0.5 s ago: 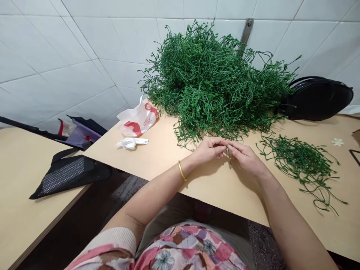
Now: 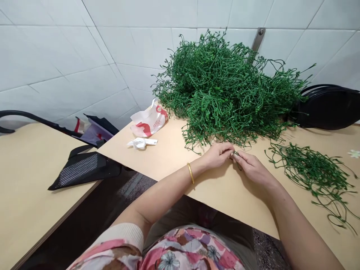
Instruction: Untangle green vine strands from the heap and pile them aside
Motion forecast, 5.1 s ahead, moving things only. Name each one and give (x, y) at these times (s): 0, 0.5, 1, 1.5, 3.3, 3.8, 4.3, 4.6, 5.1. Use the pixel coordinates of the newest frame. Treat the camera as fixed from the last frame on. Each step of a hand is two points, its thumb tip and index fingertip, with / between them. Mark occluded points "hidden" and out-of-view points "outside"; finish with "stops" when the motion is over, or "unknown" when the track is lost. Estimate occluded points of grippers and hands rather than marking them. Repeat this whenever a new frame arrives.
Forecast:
folded green vine strands: (236, 157) (233, 149) (231, 156) (232, 156) (235, 157) (232, 155) (235, 159) (249, 153) hidden
left hand: (233, 153)/(234, 158) (232, 152)/(232, 155) (229, 158)/(230, 159) (230, 159)/(233, 161) (228, 157)/(231, 160) (229, 154)/(230, 158) (232, 157)/(233, 160) (236, 161)/(233, 160) (241, 189)/(240, 194)
right hand: (234, 156)/(235, 164) (235, 152)/(233, 149) (234, 155)/(230, 157) (234, 155)/(229, 151) (239, 150)/(239, 157) (234, 150)/(229, 152) (233, 153)/(231, 158) (255, 145)/(255, 154) (289, 156)/(296, 148)

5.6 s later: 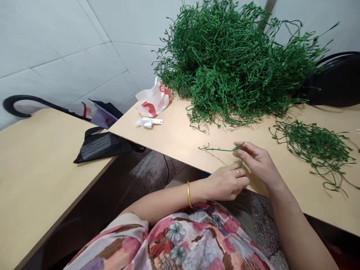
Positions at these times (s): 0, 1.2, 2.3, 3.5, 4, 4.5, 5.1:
tangled green vine clump: hidden (235, 120) (237, 124) (235, 143) (227, 140) (216, 135) (226, 141)
left hand: (244, 187)/(240, 189) (235, 128)/(233, 130) (231, 120)/(229, 121) (230, 119)/(230, 121) (235, 128)/(238, 128) (225, 124)/(228, 123) (234, 130)/(237, 124)
right hand: (237, 151)/(233, 146) (304, 233)/(302, 233) (254, 117)/(255, 121) (239, 146)/(234, 146) (258, 117)/(251, 116) (262, 115)/(260, 120) (246, 117)/(244, 122)

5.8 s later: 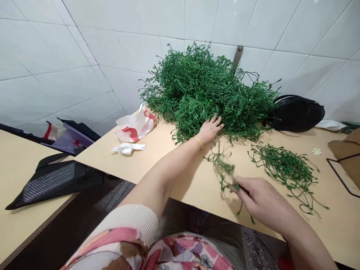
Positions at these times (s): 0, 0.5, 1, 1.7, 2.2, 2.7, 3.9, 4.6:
tangled green vine clump: (228, 178) (260, 165) (240, 165) (252, 179) (237, 178) (238, 169) (228, 147) (219, 160)
small green vine sprig: (217, 156) (217, 150) (210, 140) (196, 161) (196, 161) (196, 161) (196, 161) hidden
left hand: (217, 130)/(225, 125) (219, 130)/(223, 125) (193, 142)/(197, 143) (228, 172)/(228, 172) (229, 176)/(223, 176) (229, 175)/(221, 181) (227, 153)/(221, 160) (229, 152)/(226, 153)
right hand: (236, 185)/(244, 196) (264, 161)/(261, 159) (247, 171)/(241, 161) (276, 179)/(271, 170) (241, 173)/(241, 182) (245, 170)/(246, 172) (230, 149)/(230, 151) (236, 151)/(235, 147)

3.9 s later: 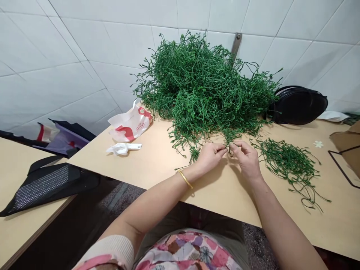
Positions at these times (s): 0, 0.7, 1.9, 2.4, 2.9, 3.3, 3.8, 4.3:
tangled green vine clump: (228, 144) (218, 158) (211, 159) (210, 161) stops
green vine strand: hidden hidden (231, 155) (228, 154) (226, 155) (231, 154) (228, 156) (229, 161)
left hand: (227, 150)/(221, 158) (229, 149)/(226, 150) (224, 145)/(216, 148) (226, 148)/(220, 148) (225, 147)/(217, 148) stops
right hand: (230, 147)/(229, 148) (236, 148)/(235, 143) (242, 148)/(242, 155) (224, 154)/(223, 149) (222, 155)/(223, 151) (226, 153)/(225, 150) (221, 154)/(224, 160) (221, 159)/(228, 167)

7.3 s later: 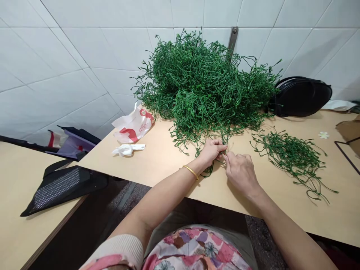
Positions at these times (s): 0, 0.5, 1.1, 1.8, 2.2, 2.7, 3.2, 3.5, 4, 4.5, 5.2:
green vine strand: (224, 160) (272, 140) hidden hidden hidden hidden hidden hidden hidden hidden hidden
folded green vine strands: hidden hidden hidden (235, 146) (230, 151) (229, 152) (228, 152) (233, 155) (237, 152) (230, 150) (256, 154)
left hand: (230, 146)/(221, 149) (229, 147)/(221, 148) (227, 154)/(224, 150) (228, 147)/(222, 147) (230, 151)/(223, 151) (229, 156)/(223, 154) (229, 155)/(224, 154) (233, 151)/(227, 152) (231, 148)/(227, 151) (231, 146)/(224, 149) (230, 144)/(225, 148)
right hand: (226, 157)/(226, 162) (265, 144)/(266, 143) (235, 143)/(237, 144) (239, 146)/(235, 147) (232, 152)/(226, 150) (231, 156)/(226, 153) (230, 152)/(228, 156) (232, 146)/(235, 154) (248, 141)/(245, 146) (228, 149)/(229, 155) (244, 156)/(247, 162)

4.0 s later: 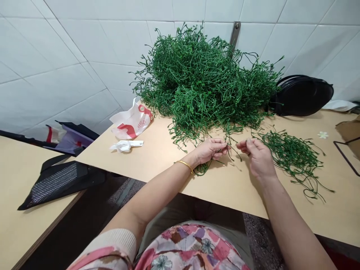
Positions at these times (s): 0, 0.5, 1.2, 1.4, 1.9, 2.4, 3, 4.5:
folded green vine strands: (235, 150) (228, 149) (253, 153) (251, 145) (238, 145) (230, 149) stops
left hand: (229, 146)/(225, 149) (229, 144)/(222, 147) (228, 142)/(223, 146) (228, 143)/(226, 148) (228, 149)/(223, 150) (227, 146)/(223, 146) (227, 148)/(223, 147) (227, 144)/(220, 143)
right hand: (246, 139)/(243, 145) (226, 147)/(227, 153) (242, 154)/(244, 160) (246, 141)/(245, 145) (232, 145)/(233, 146) (229, 147)/(226, 144) (229, 148)/(226, 146) (222, 147)/(225, 149)

